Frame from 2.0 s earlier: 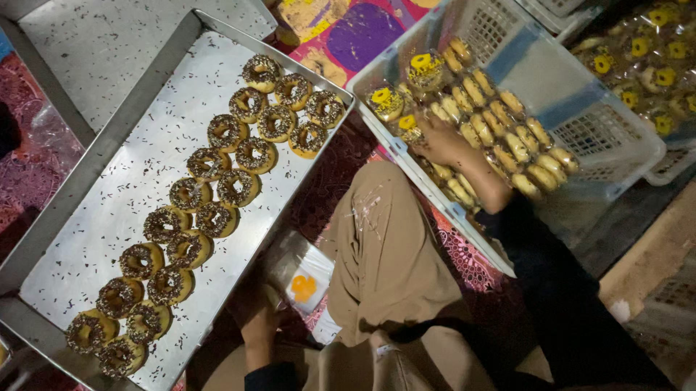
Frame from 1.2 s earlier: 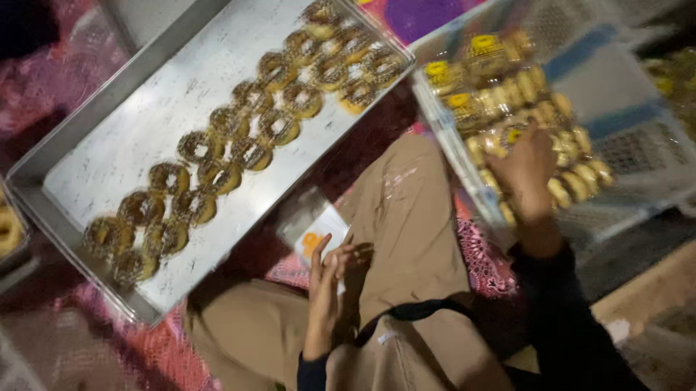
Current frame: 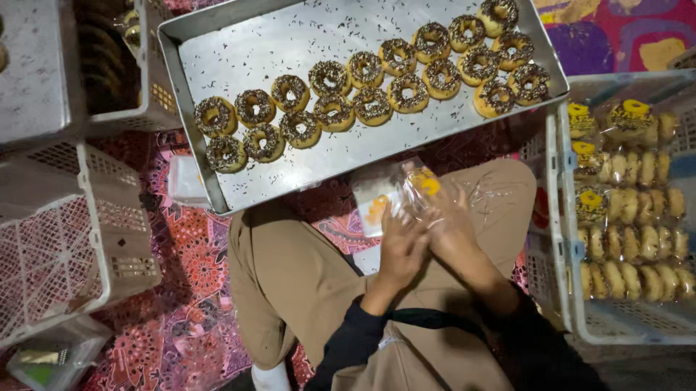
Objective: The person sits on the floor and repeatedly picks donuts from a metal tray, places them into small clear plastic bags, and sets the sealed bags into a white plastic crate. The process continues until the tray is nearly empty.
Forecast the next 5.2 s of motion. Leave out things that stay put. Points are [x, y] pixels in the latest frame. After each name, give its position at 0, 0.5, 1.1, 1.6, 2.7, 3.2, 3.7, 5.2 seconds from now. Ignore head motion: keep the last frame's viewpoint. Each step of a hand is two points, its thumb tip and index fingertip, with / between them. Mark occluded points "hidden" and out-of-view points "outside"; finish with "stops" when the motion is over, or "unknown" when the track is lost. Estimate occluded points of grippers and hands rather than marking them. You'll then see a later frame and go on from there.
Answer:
chocolate sprinkle donut: [408, 93] [408, 92] [367, 217] [364, 267] [299, 234] [323, 192] [333, 204] [333, 204]
chocolate sprinkle donut: [442, 78] [442, 78] [442, 78] [442, 78] [442, 78] [442, 78] [442, 78] [348, 206]
clear plastic bag with yellow logo: [422, 187] [324, 215] [355, 226] [344, 323] [295, 237] [322, 192] [333, 204] [333, 204]
clear plastic bag with yellow logo: hidden hidden hidden hidden [373, 193] [373, 204] [366, 195] [343, 210]
left hand: [416, 228]/[400, 202] [294, 214]/[305, 209] [334, 210]/[343, 189] [336, 230]/[364, 217] [293, 243]/[288, 247] [332, 199]/[323, 205] [340, 198]/[332, 193] [318, 208]/[315, 174]
right hand: [411, 222]/[410, 195] [400, 112]/[432, 101] [389, 231]/[394, 207] [393, 271]/[378, 262] [326, 233]/[327, 236] [380, 185]/[379, 178] [367, 188]/[371, 175] [380, 230]/[383, 203]

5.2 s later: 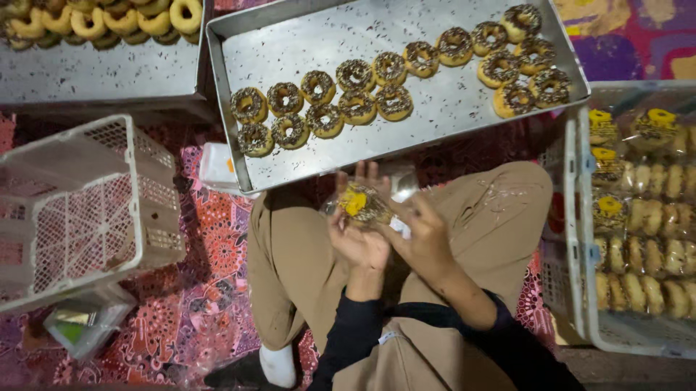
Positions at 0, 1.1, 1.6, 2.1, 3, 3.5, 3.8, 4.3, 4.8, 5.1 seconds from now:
chocolate sprinkle donut: [361, 204] [427, 280] [394, 274] [321, 241] [345, 198] stops
chocolate sprinkle donut: [514, 101] [514, 101] [514, 101] [514, 101] [514, 101] [514, 101] [514, 101] [520, 105] [401, 208] [369, 205]
clear plastic bag with yellow logo: [357, 203] [426, 280] [394, 273] [320, 242] [345, 198] [355, 197] [355, 197] hidden hidden hidden
clear plastic bag with yellow logo: hidden hidden hidden [392, 205] [381, 207] [490, 172] [501, 175] [357, 197] [371, 196] [366, 206]
left hand: [333, 201]/[333, 169] [409, 279]/[402, 262] [370, 280]/[369, 267] [308, 249]/[306, 255] [370, 203]/[345, 187] [392, 200]/[404, 207] [415, 202]/[401, 194] [324, 189]/[339, 178] [333, 187]/[346, 165] [365, 204]/[342, 170]
right hand: [391, 228]/[396, 202] [436, 267]/[427, 254] [441, 213]/[439, 188] [341, 239]/[342, 249] [384, 197]/[384, 193] [457, 203]/[474, 168] [467, 199]/[475, 167] [498, 119]/[546, 114] [402, 232]/[414, 198] [401, 221]/[401, 201]

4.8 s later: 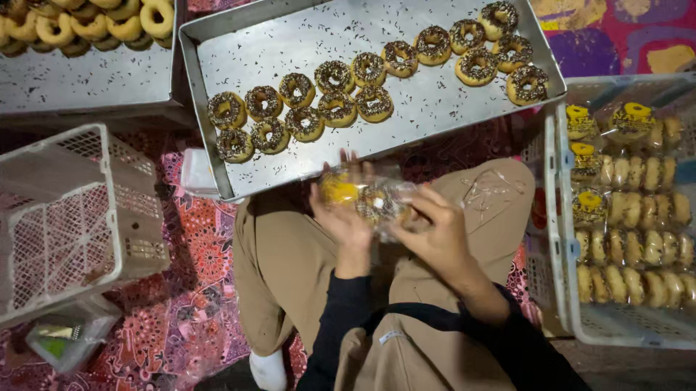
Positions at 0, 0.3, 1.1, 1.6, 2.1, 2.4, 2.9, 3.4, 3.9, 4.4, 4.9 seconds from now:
chocolate sprinkle donut: [328, 197] [328, 197] [328, 197] [328, 197] [336, 208] [342, 216] [347, 202] [444, 269] [611, 265] hidden hidden
chocolate sprinkle donut: [380, 203] [347, 201] [391, 246] [291, 222] [387, 219] [406, 238] [472, 257] [442, 287] [611, 260] [595, 249] [595, 249]
clear plastic bag with yellow logo: [348, 192] [342, 202] [393, 246] [288, 223] [386, 217] [414, 236] [479, 255] [462, 287] [613, 259] hidden hidden
clear plastic bag with yellow logo: [386, 232] [386, 232] [386, 232] [386, 232] [386, 232] [386, 232] [386, 232] [386, 232] [386, 232] [412, 259] [380, 246]
left hand: [312, 186]/[325, 162] [344, 201]/[321, 167] [387, 271]/[379, 254] [271, 232]/[270, 235] [344, 222]/[337, 208] [342, 218]/[344, 208] [346, 204]/[346, 181] [436, 270]/[445, 269] [372, 212]/[359, 202] [394, 247]/[384, 236] [370, 235]/[381, 241]
right hand: [381, 227]/[392, 193] [379, 216]/[379, 197] [408, 242]/[402, 225] [317, 227]/[316, 220] [382, 225]/[381, 211] [407, 245]/[407, 215] [476, 261]/[488, 237] [434, 303]/[462, 251] [602, 267]/[677, 246] [404, 245]/[402, 203] [378, 270]/[379, 254]

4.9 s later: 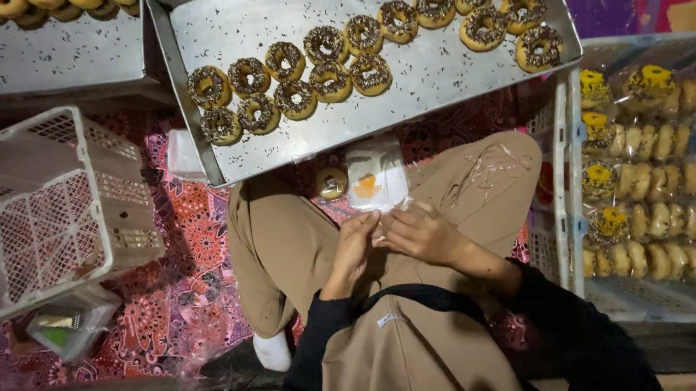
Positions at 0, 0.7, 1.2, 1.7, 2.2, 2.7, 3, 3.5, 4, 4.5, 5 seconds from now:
chocolate sprinkle donut: [371, 75] [377, 68] [356, 190] [375, 232] [410, 229] [316, 218] [307, 222] [324, 169] hidden hidden hidden
chocolate sprinkle donut: [331, 81] [331, 81] [331, 81] [331, 81] [331, 81] [331, 81] [331, 81] [331, 81] [331, 81] [348, 165] [346, 181]
clear plastic bag with yellow logo: [386, 223] [270, 177] [315, 177] [375, 229] [409, 226] [317, 217] [308, 222] hidden hidden hidden hidden
clear plastic bag with yellow logo: hidden hidden hidden hidden hidden hidden [376, 173] [370, 178] [309, 178] [258, 172] [341, 184]
left hand: [376, 213]/[387, 218] [225, 168]/[235, 161] [273, 171]/[284, 145] [337, 205]/[340, 181] [397, 253]/[394, 242] [282, 195]/[282, 193] [284, 231]/[283, 234] [338, 174]/[321, 171] [262, 167]/[279, 154] [229, 170]/[245, 157] [329, 191]/[311, 174]
right hand: [384, 249]/[385, 233] [366, 95]/[397, 87] [363, 207]/[365, 161] [390, 245]/[379, 232] [407, 277]/[407, 257] [333, 206]/[332, 188] [345, 206]/[340, 215] [371, 177]/[370, 163] [344, 207]/[338, 189] [348, 183]/[355, 134] [358, 207]/[354, 193]

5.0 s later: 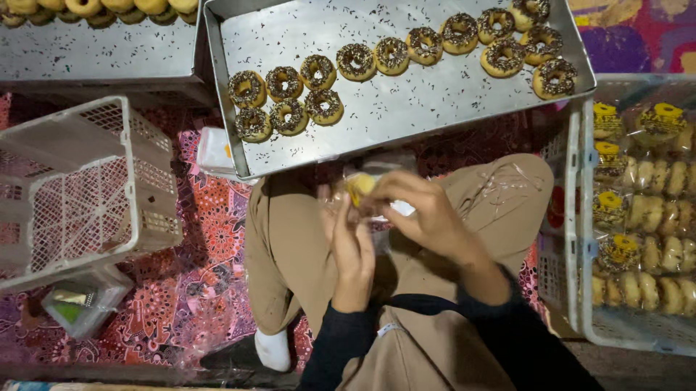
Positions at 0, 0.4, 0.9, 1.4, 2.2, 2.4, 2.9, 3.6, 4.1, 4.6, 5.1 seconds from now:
chocolate sprinkle donut: [362, 190] [409, 231] [350, 243] [323, 210] [339, 192] [343, 187] [343, 187] [343, 187] [343, 187] [343, 187] [352, 202]
chocolate sprinkle donut: [323, 106] [323, 106] [323, 106] [323, 106] [323, 106] [325, 102] [339, 181] [427, 253] [341, 265] [319, 236] [341, 202]
clear plastic bag with yellow logo: [358, 191] [409, 231] [350, 242] [322, 210] hidden hidden hidden hidden hidden hidden hidden
clear plastic bag with yellow logo: hidden hidden hidden [382, 199] [336, 175] [242, 184] [334, 182] [426, 254] [339, 267] [318, 238] hidden
left hand: [345, 199]/[329, 182] [393, 260]/[386, 255] [324, 201]/[326, 201] [306, 214]/[299, 226] [303, 173]/[317, 154] [210, 187]/[221, 180] [296, 182]/[303, 154] [402, 262]/[399, 248] [307, 223]/[308, 221] [302, 241]/[299, 251] [359, 223]/[340, 201]
right hand: [373, 211]/[371, 197] [421, 270]/[413, 250] [390, 215]/[379, 187] [371, 197]/[379, 201] [352, 237]/[329, 184] [325, 128]/[354, 91] [362, 202]/[365, 168] [444, 244]/[429, 230] [427, 222]/[417, 195] [354, 229]/[352, 236] [440, 213]/[428, 221]

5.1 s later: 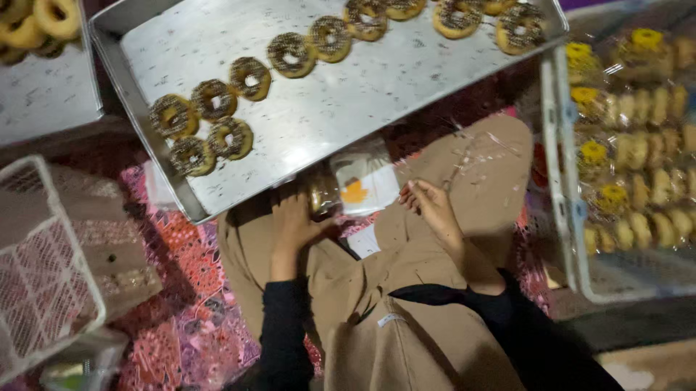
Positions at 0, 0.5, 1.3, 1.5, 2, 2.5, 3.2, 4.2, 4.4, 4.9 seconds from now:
chocolate sprinkle donut: hidden [366, 196] [342, 189] [345, 189] [467, 277] [649, 111] hidden hidden hidden hidden
chocolate sprinkle donut: [315, 184] [315, 184] [330, 184] [331, 184] [435, 281] [636, 105] hidden hidden hidden hidden
chocolate sprinkle donut: [319, 195] [389, 247] hidden hidden hidden hidden hidden hidden hidden hidden
chocolate sprinkle donut: [304, 203] [431, 265] [592, 245] stops
chocolate sprinkle donut: [231, 138] [231, 138] [231, 138] [231, 138] [231, 138] [231, 138] [231, 138] [231, 138] [227, 123] [303, 201]
clear plastic bag with yellow logo: hidden hidden hidden hidden [370, 189] [370, 189] [349, 185] [195, 233] [171, 248] [273, 215]
left hand: [331, 216]/[305, 198] [403, 244]/[402, 209] [341, 207]/[331, 174] [344, 194]/[338, 175] [423, 283]/[424, 238] [224, 247]/[185, 254] [296, 229]/[274, 223] [166, 232]/[178, 214] [128, 264]/[144, 236] [223, 223]/[232, 178]
right hand: [410, 186]/[400, 197] [397, 269]/[408, 232] [619, 227]/[644, 224] [584, 221]/[614, 199] [425, 300]/[443, 244] [603, 119]/[693, 93] [340, 176]/[341, 149] [255, 220]/[244, 209] [238, 145]/[224, 101] [317, 230]/[313, 194]

